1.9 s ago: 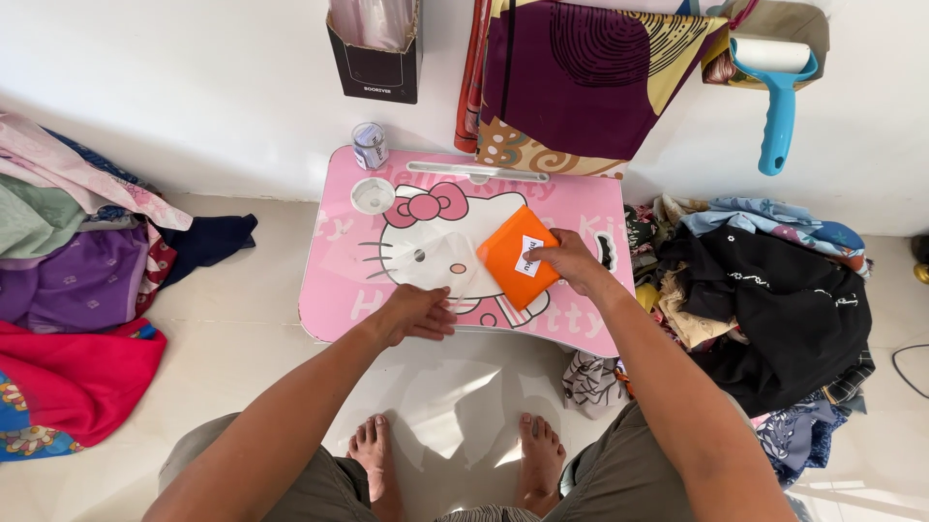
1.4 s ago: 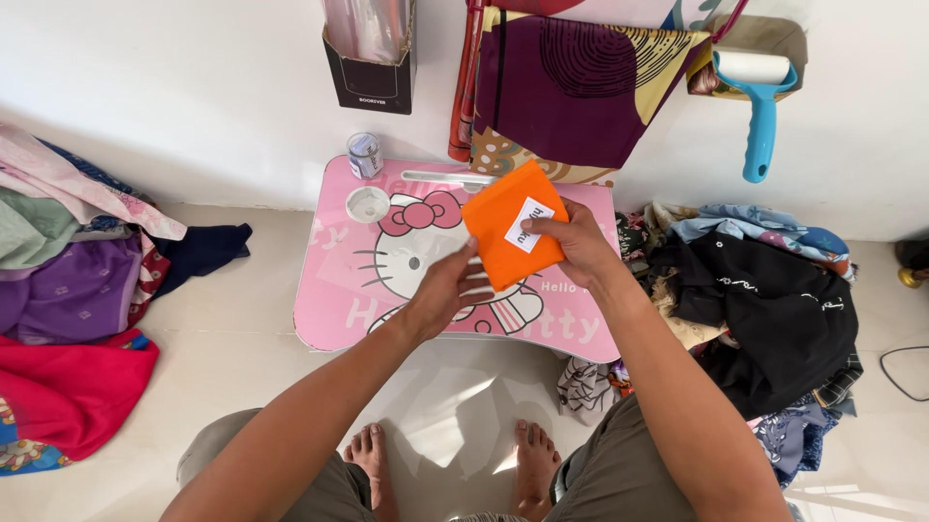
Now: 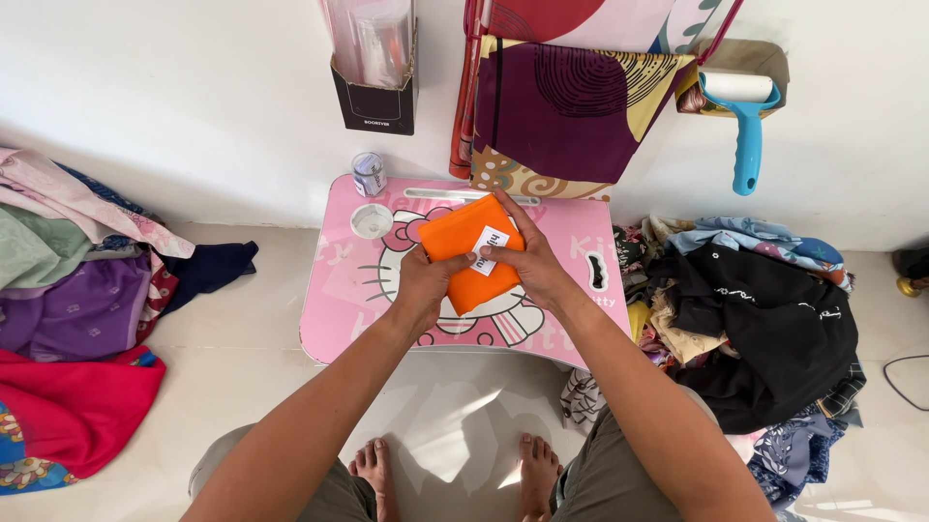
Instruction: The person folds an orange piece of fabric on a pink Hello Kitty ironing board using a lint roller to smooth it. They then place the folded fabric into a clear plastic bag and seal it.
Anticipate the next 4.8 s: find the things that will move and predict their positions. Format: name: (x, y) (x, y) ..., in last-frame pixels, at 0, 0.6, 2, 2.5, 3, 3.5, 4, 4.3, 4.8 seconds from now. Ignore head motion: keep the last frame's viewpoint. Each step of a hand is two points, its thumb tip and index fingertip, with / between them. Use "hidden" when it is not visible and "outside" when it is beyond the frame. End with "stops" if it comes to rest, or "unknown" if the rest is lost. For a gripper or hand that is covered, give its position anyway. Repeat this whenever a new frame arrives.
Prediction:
white printed label card: (488, 249) (489, 256) (486, 266) (488, 269) (490, 263) (487, 265) (490, 269) stops
right hand: (482, 249)/(497, 193) (497, 245)/(504, 217) (485, 255)/(488, 237) (485, 251)/(485, 247) (487, 247)/(496, 215) (497, 247)/(489, 247) (493, 256)/(495, 230) (494, 251)/(493, 248) (493, 261)/(494, 240)

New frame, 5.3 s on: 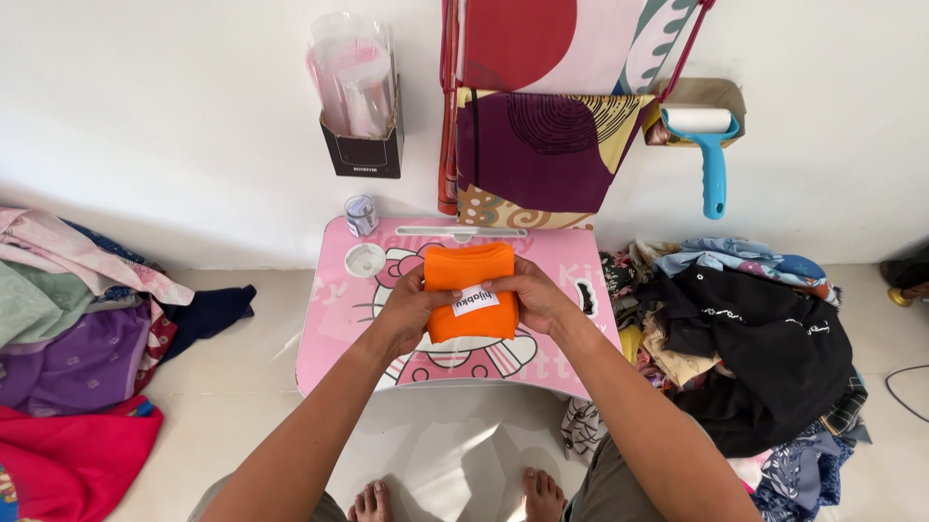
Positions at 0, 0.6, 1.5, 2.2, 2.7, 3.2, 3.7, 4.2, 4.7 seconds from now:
orange folded fabric: (470, 291) (463, 289) (453, 302) (452, 298) (486, 276) (488, 275) (479, 287) (477, 309) (483, 308)
clear plastic bag: hidden hidden (450, 295) (450, 295) (450, 295) (450, 295) (451, 281) (456, 266) (474, 260)
left hand: (461, 297)/(448, 266) (445, 290)/(444, 271) (439, 296)/(442, 280) (433, 292)/(437, 277) (465, 337)/(445, 319) (453, 340)/(446, 326) (446, 320)/(445, 322) (452, 303)/(453, 302) (463, 290)/(463, 288)
right hand: (486, 288)/(483, 261) (485, 316)/(477, 270) (471, 329)/(459, 290) (492, 318)/(452, 310) (521, 297)/(489, 285) (523, 297)/(491, 283) (510, 306)/(478, 292) (498, 322)/(474, 305) (496, 318)/(491, 279)

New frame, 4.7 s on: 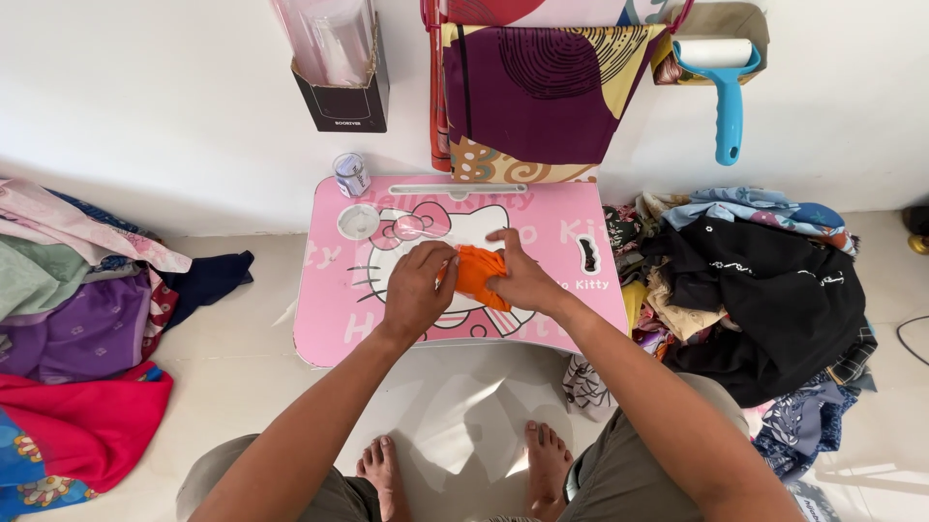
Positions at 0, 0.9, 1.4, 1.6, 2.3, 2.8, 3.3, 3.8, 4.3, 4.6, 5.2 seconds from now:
orange folded fabric: (480, 276) (457, 214) (449, 225) (451, 227) (452, 223) (450, 221) (450, 225) (449, 225) (451, 230) (445, 226) (445, 224)
clear plastic bag: (424, 244) (355, 211) (338, 242) (367, 224) (373, 222) (362, 225) (364, 237) (365, 241) (379, 262) (390, 248) (399, 246)
left hand: (456, 258)/(456, 256) (419, 203)/(418, 213) (373, 197)/(428, 190) (362, 198)/(429, 176) (386, 201)/(446, 182) (395, 195)/(435, 179) (425, 200)/(443, 198) (419, 207)/(434, 199) (430, 214)/(450, 207) (438, 213)/(454, 202) (402, 208)/(441, 193)
right hand: (494, 286)/(489, 244) (493, 242)/(465, 204) (471, 253)/(505, 174) (471, 249)/(510, 173) (466, 251)/(503, 171) (462, 254)/(488, 179) (457, 257)/(475, 200) (461, 260)/(471, 216) (466, 257)/(479, 211) (471, 258)/(481, 194) (459, 252)/(474, 203)

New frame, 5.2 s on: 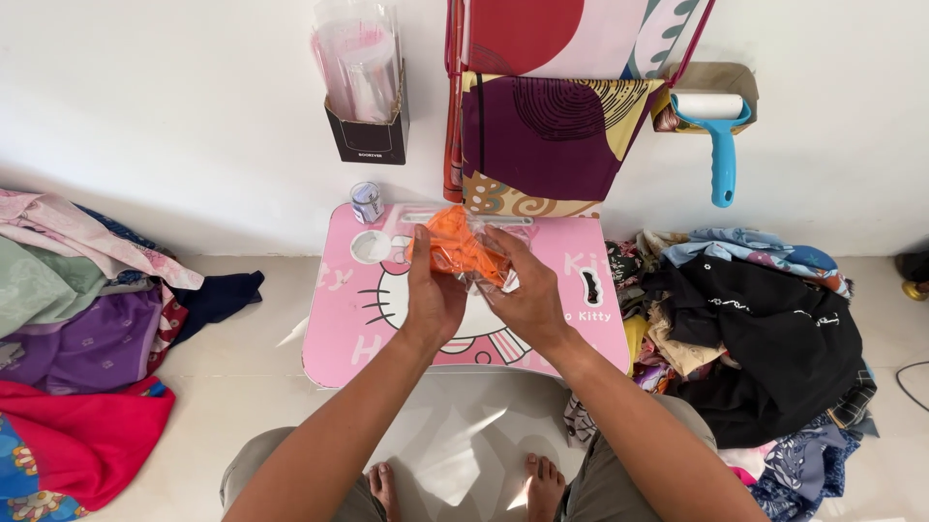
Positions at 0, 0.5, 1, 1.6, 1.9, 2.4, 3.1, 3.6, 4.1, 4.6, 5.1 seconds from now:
orange folded fabric: (457, 246) (436, 249) (429, 246) (439, 240) (446, 231) (438, 242) (458, 244) (460, 247) (463, 245) (458, 252) (446, 253)
clear plastic bag: (457, 246) (446, 249) (443, 249) (454, 251) (465, 252) (470, 264) (476, 269) (486, 277) (493, 282) (487, 294) (485, 301)
white printed label card: hidden hidden hidden hidden hidden (435, 239) (456, 254) (456, 245) (464, 243) (455, 257) (450, 248)
left hand: (419, 231)/(453, 219) (383, 219)/(426, 218) (380, 215)/(428, 213) (432, 219)/(450, 215) (472, 228)/(464, 215) (397, 212)/(436, 203) (443, 227)/(459, 229) (363, 229)/(453, 218) (381, 232)/(460, 223) (414, 227)/(450, 220) (366, 230)/(446, 213)
right hand: (469, 272)/(484, 228) (485, 276)/(487, 249) (454, 295)/(445, 270) (467, 289)/(450, 252) (490, 298)/(454, 255) (462, 288)/(444, 241) (475, 277)/(445, 234) (476, 290)/(434, 244) (437, 282)/(445, 225) (472, 285)/(437, 258) (440, 284)/(419, 262)

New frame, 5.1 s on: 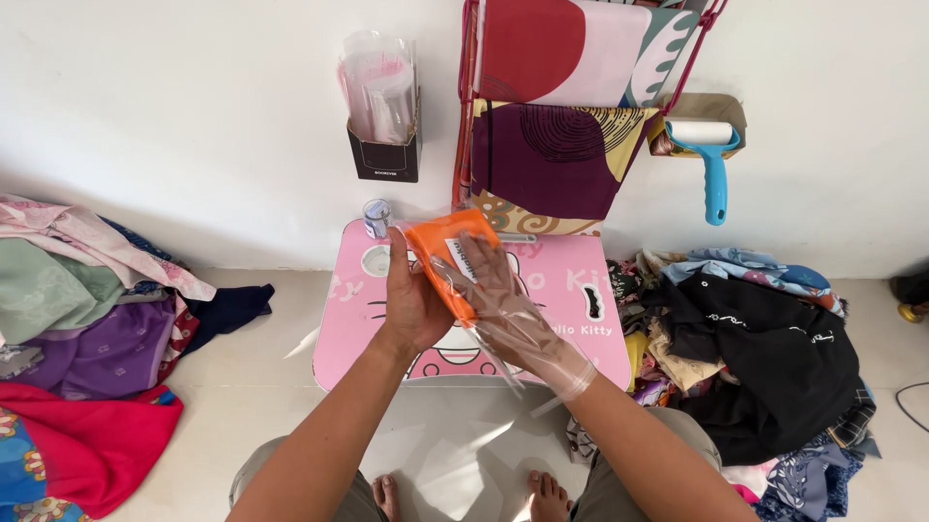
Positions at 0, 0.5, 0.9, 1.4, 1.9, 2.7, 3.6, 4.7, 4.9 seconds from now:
orange folded fabric: (456, 262) (462, 263) (473, 279) (447, 272) (444, 272) (435, 271) (415, 250) (501, 322) (495, 309)
clear plastic bag: (492, 309) (504, 311) (513, 322) (486, 309) (484, 313) (480, 310) (469, 255) (504, 275) (499, 262)
white printed label card: (460, 258) (463, 260) (468, 273) (457, 259) (457, 262) (450, 253) (412, 230) (481, 330) (478, 323)
left hand: (382, 238)/(457, 224) (371, 250)/(462, 229) (422, 247)/(465, 246) (406, 250)/(436, 242) (402, 251)/(438, 246) (397, 254)/(426, 241) (396, 261)/(407, 238) (483, 309)/(458, 263) (478, 293)/(472, 278)
right hand: (449, 292)/(430, 270) (467, 292)/(426, 275) (500, 315)/(443, 284) (487, 311)/(445, 270) (475, 316)/(427, 297) (489, 310)/(446, 275) (463, 276)/(443, 264) (534, 264)/(512, 263) (535, 252)/(515, 249)

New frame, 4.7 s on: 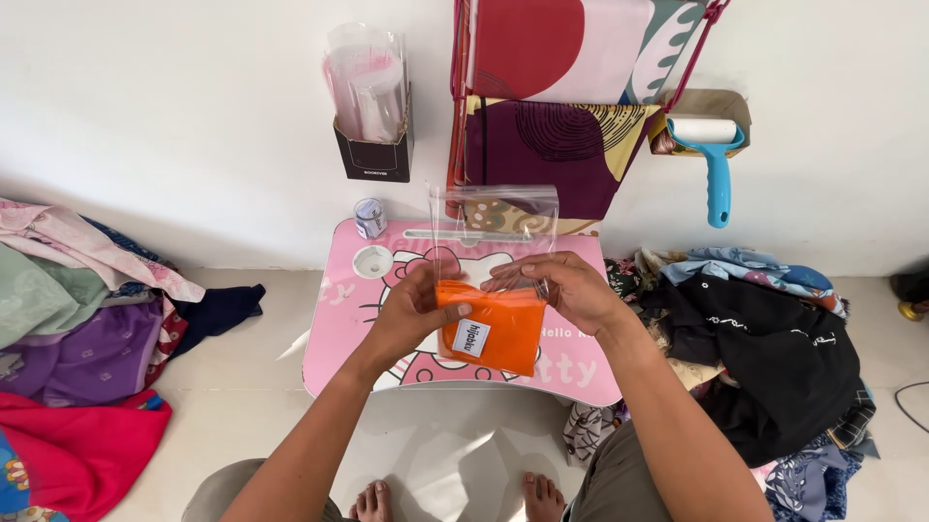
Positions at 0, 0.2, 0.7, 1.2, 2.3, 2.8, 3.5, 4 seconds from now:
orange folded fabric: (491, 328) (485, 315) (470, 290) (475, 288) (483, 282) (485, 281) (470, 281) (476, 286)
clear plastic bag: (493, 278) (488, 265) (464, 234) (476, 233) (483, 232) (486, 231) (471, 230) (483, 238)
white printed label card: (470, 336) (467, 329) (455, 307) (459, 305) (478, 303) (479, 303) (463, 300) (468, 303)
left hand: (472, 315)/(446, 266) (467, 298)/(460, 282) (448, 272)/(440, 254) (447, 267)/(441, 245) (421, 247)/(426, 234) (423, 248)/(425, 233) (412, 247)/(416, 243) (420, 253)/(427, 250)
right hand: (525, 267)/(502, 266) (525, 255)/(505, 252) (515, 253)/(511, 243) (527, 244)/(522, 239) (536, 236)/(528, 233) (541, 236)/(533, 233) (525, 248)/(524, 243) (534, 256)/(533, 250)

